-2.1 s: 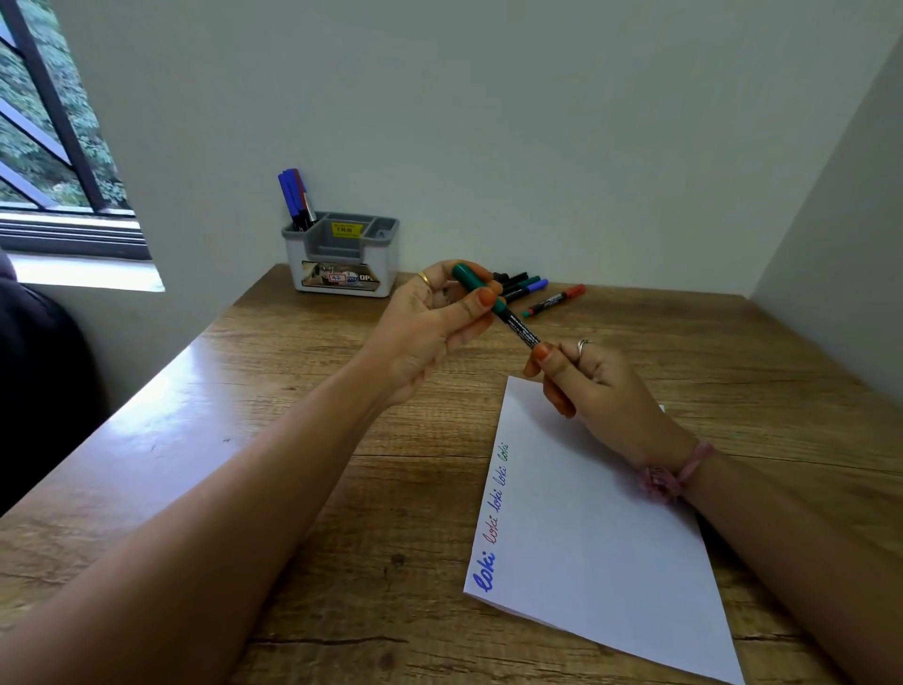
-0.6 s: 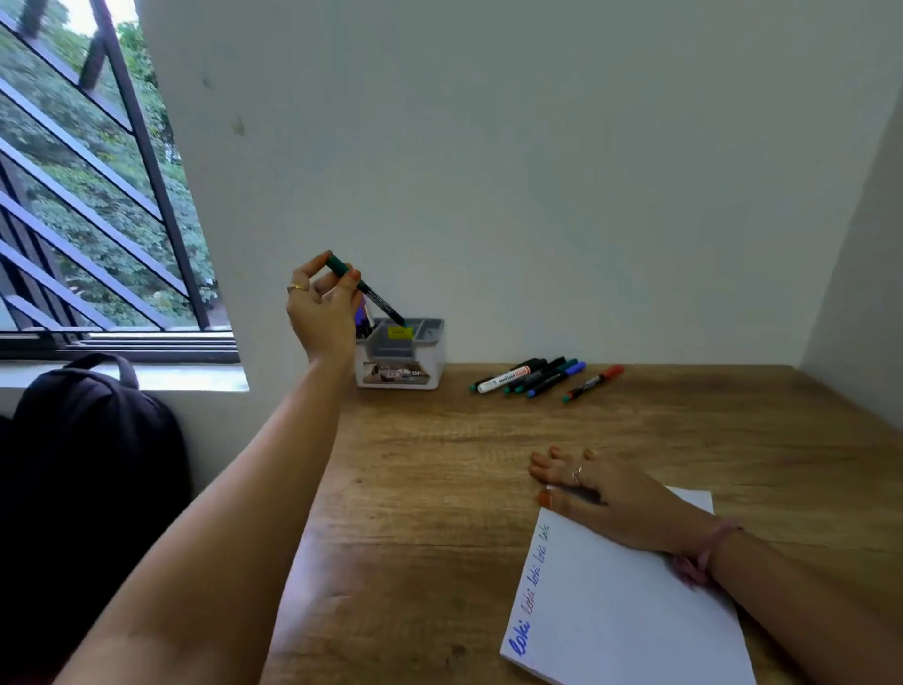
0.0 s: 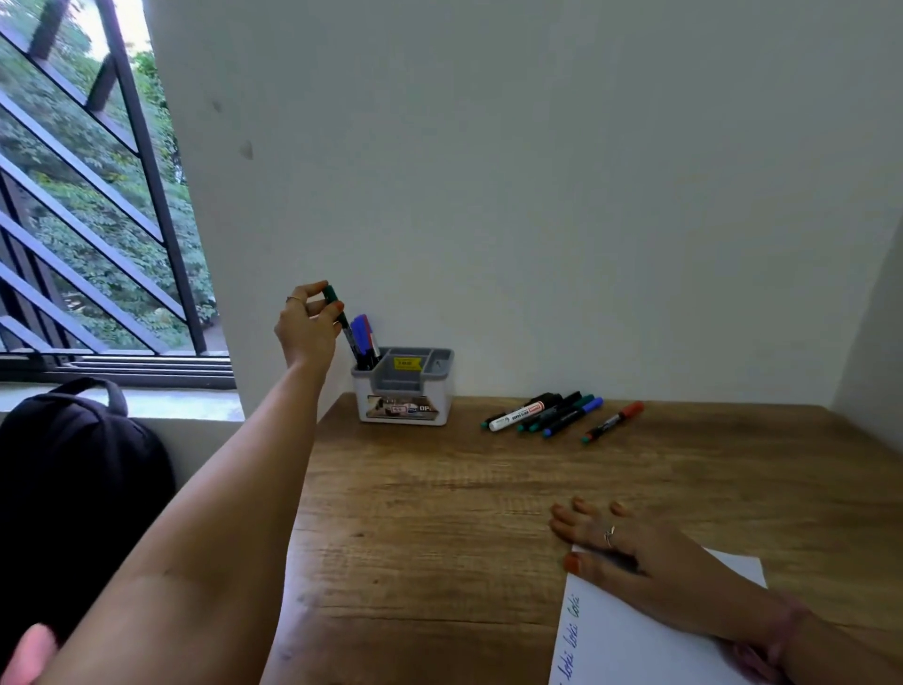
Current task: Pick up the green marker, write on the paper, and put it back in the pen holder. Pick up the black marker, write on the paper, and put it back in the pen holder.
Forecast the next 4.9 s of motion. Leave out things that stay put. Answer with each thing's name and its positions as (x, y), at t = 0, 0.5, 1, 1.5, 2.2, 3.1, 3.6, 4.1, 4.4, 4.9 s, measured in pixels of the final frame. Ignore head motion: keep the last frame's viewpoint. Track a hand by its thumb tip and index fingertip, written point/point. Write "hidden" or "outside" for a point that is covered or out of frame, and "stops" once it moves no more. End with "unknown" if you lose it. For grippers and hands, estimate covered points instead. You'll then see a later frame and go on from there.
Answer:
green-capped marker: (344, 325) (356, 346) stops
white whiteboard marker with black cap: (521, 414) (521, 414) (521, 414) (521, 414) (528, 412) (528, 395) (527, 469) (641, 481) (630, 485) (660, 449)
left hand: (336, 305)/(324, 285) (354, 344)/(333, 322) (380, 321)/(353, 296) (510, 398)/(514, 385) (500, 418)/(493, 405) (517, 392)/(510, 370) (493, 399)/(497, 395) (636, 500)/(648, 531) (635, 502)/(636, 531) (639, 487)/(673, 491)
right hand: (579, 566)/(537, 519) (578, 563)/(535, 517) (575, 563)/(537, 517) (568, 555)/(542, 514) (570, 557)/(544, 512) (571, 558)/(549, 516) (614, 465)/(587, 470) (614, 475)/(617, 489) (618, 468)/(595, 487) (635, 453)/(589, 451)

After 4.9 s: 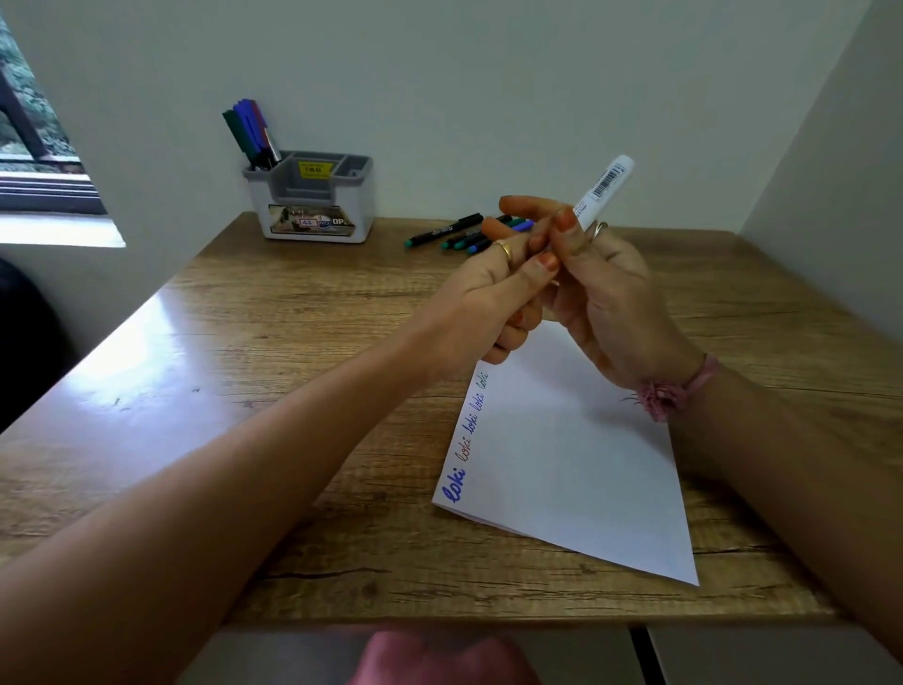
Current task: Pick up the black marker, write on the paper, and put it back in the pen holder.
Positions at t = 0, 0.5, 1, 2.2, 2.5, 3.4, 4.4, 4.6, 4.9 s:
white whiteboard marker with black cap: (580, 215) (595, 197) (610, 219) (540, 299) (537, 303) (538, 301) (539, 295) stops
left hand: (553, 253)/(585, 252) (565, 256)/(591, 253) (509, 293)/(493, 282) (484, 349)/(495, 335) (485, 348)/(497, 330) (483, 346)/(495, 333) stops
right hand: (553, 220)/(506, 221) (572, 206)/(523, 211) (617, 187)/(572, 216) (502, 334)/(512, 339) (501, 339)/(504, 341) (501, 336)/(505, 335) (499, 326)/(507, 330) (501, 323)/(509, 325) (502, 317)/(509, 322)

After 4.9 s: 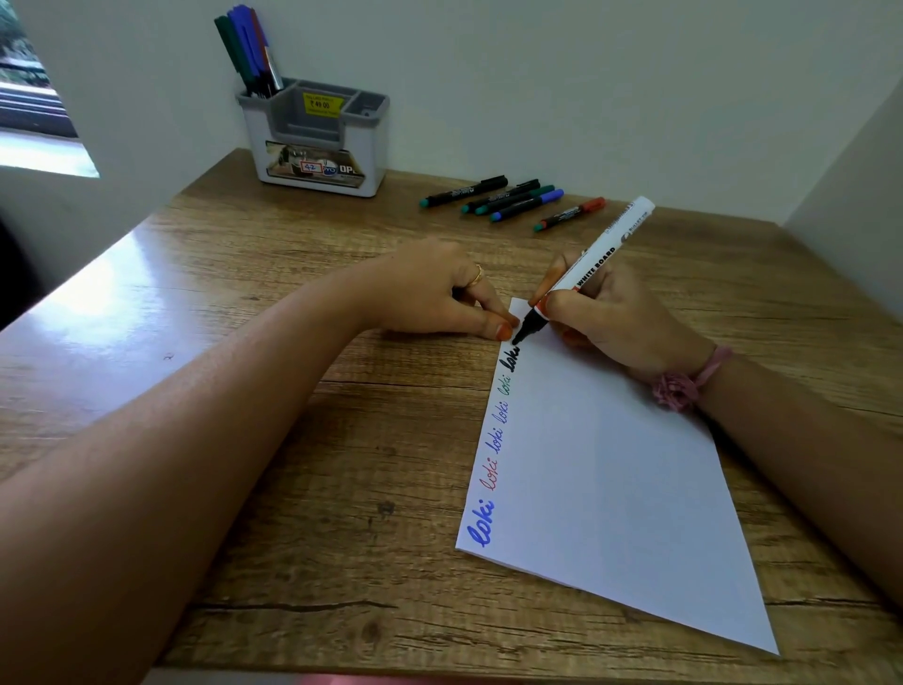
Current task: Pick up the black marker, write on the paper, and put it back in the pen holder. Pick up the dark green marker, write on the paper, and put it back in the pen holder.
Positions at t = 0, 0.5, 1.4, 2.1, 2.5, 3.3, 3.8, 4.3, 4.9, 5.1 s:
white whiteboard marker with black cap: (584, 270) (585, 269) (616, 238) (569, 226) (558, 215) (509, 188) outside (353, 34) (367, 79) (366, 78)
left hand: (512, 324)/(522, 311) (508, 316)/(519, 306) (495, 272)/(485, 213) (498, 204)/(493, 175) (492, 190)/(486, 152) (466, 163)/(451, 100) outside outside (361, 68)/(340, 26) (356, 39)/(329, 7)
right hand: (537, 301)/(545, 307) (530, 300)/(543, 309) (603, 230)/(603, 237) (583, 241)/(570, 213) (580, 215)/(557, 223) (538, 280)/(527, 268) (522, 315)/(500, 303) (525, 314)/(499, 298) stops

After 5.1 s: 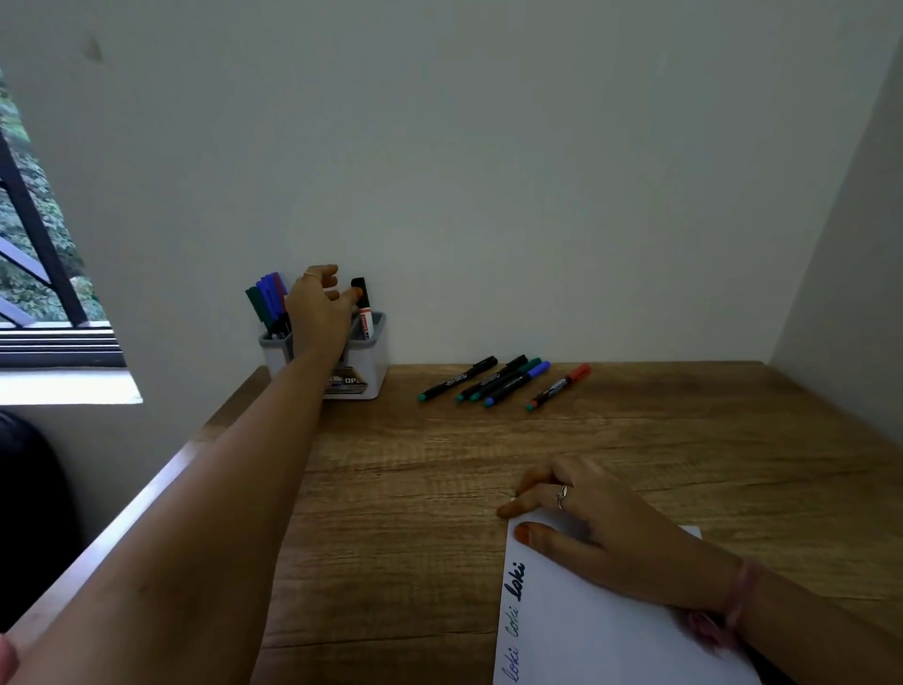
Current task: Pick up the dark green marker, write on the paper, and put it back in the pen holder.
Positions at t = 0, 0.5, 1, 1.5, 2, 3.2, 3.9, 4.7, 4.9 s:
thin black marker with teal end: (459, 379) (459, 379) (460, 385) (396, 419) (494, 566) (612, 434) (574, 485) (565, 492) (563, 487)
left hand: (354, 286)/(332, 267) (437, 368)/(427, 345) (424, 392)/(419, 389) (364, 354)/(360, 352) (464, 398)/(481, 402) (520, 463)/(532, 445) (511, 525)/(521, 498) (510, 523)/(515, 501) (512, 527)/(516, 504)
right hand: (525, 528)/(493, 504) (522, 534)/(493, 513) (521, 529)/(495, 508) (524, 518)/(497, 506) (476, 486)/(485, 519) (589, 399)/(575, 394) (536, 489)/(517, 483) (529, 511)/(530, 515) (528, 507)/(528, 516)

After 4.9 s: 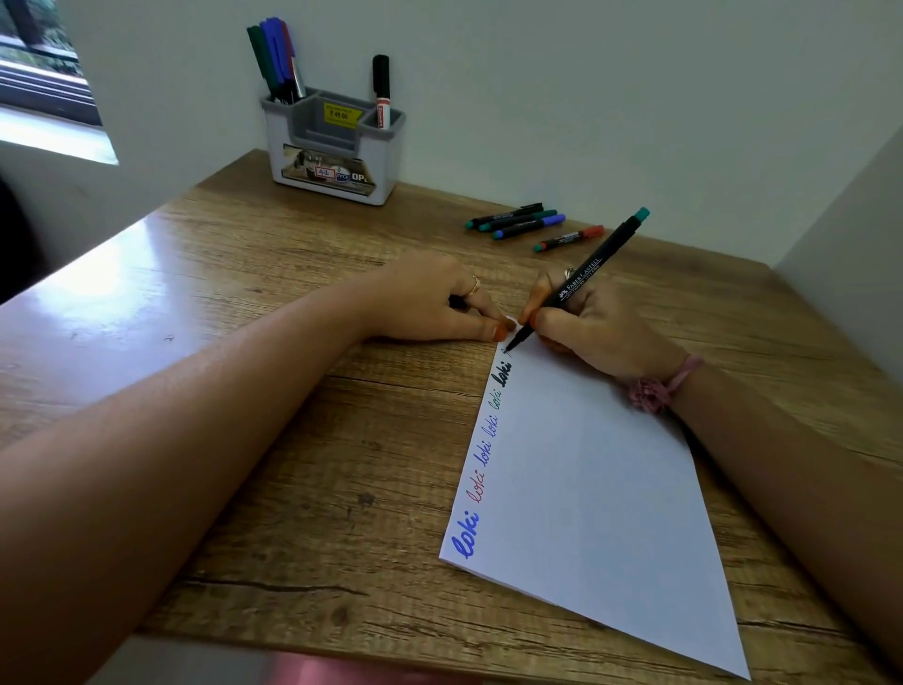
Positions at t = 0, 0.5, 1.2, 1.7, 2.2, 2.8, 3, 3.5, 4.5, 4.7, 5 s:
thin black marker with teal end: (578, 278) (582, 276) (583, 274) (584, 271) (603, 260) (609, 262) (620, 251) (565, 279) (541, 248) (539, 221) (407, 147)
left hand: (508, 326)/(511, 317) (511, 326)/(511, 319) (505, 322)/(514, 316) (503, 321)/(515, 316) (475, 256)/(495, 258) (492, 264)/(507, 254) (491, 260)/(503, 250) (516, 273)/(517, 249) (511, 249)/(516, 227) (505, 212)/(491, 169) (385, 109)/(360, 96)
right hand: (524, 317)/(526, 318) (527, 312)/(531, 313) (531, 307)/(532, 308) (532, 307)/(536, 309) (545, 283)/(550, 287) (570, 262)/(573, 261) (582, 250)/(583, 246) (541, 288)/(526, 260) (565, 251)/(560, 262) (560, 242)/(554, 238) (534, 331)/(513, 290)

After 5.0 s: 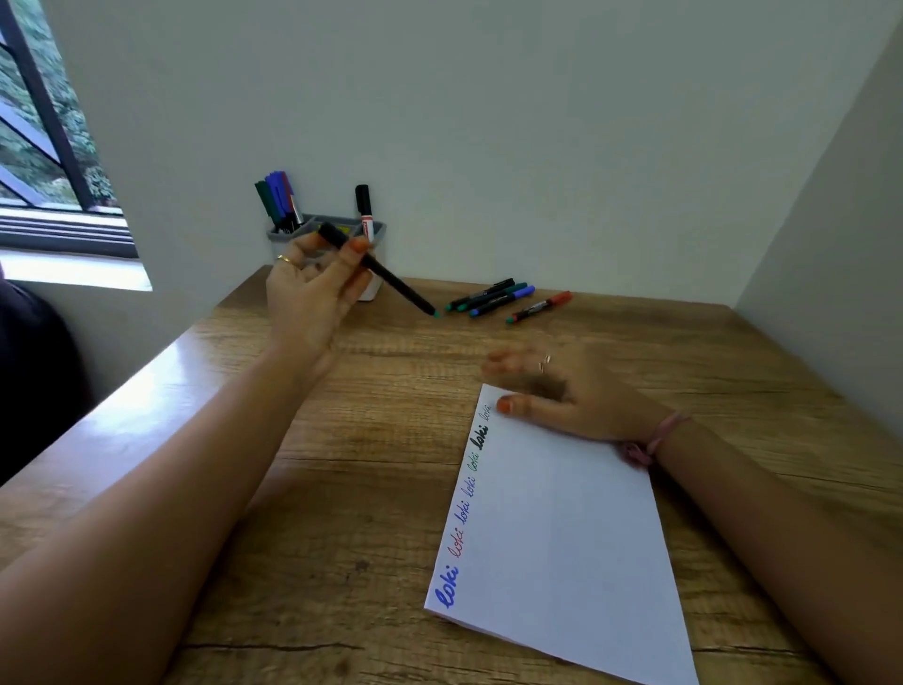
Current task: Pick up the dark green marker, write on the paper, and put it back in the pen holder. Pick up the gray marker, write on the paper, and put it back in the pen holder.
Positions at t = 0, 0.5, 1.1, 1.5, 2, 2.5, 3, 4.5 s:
thin black marker with teal end: (378, 268) (329, 165) (360, 210) stops
thin black marker with teal end: (481, 294) (481, 294) (481, 294) (481, 294) (481, 294) (480, 291) (453, 264) (557, 304)
left hand: (359, 243)/(340, 235) (310, 145)/(285, 127) (365, 202)/(347, 174) (368, 181)/(346, 156) (452, 290)/(440, 281) (444, 293)/(435, 297) (400, 276)/(404, 277) (540, 328)/(549, 345)
right hand: (499, 399)/(481, 365) (498, 413)/(472, 390) (499, 408)/(472, 384) (498, 408)/(473, 384) (499, 411)/(473, 384) (499, 412)/(475, 389) (503, 409)/(479, 391) (541, 300)/(515, 316)

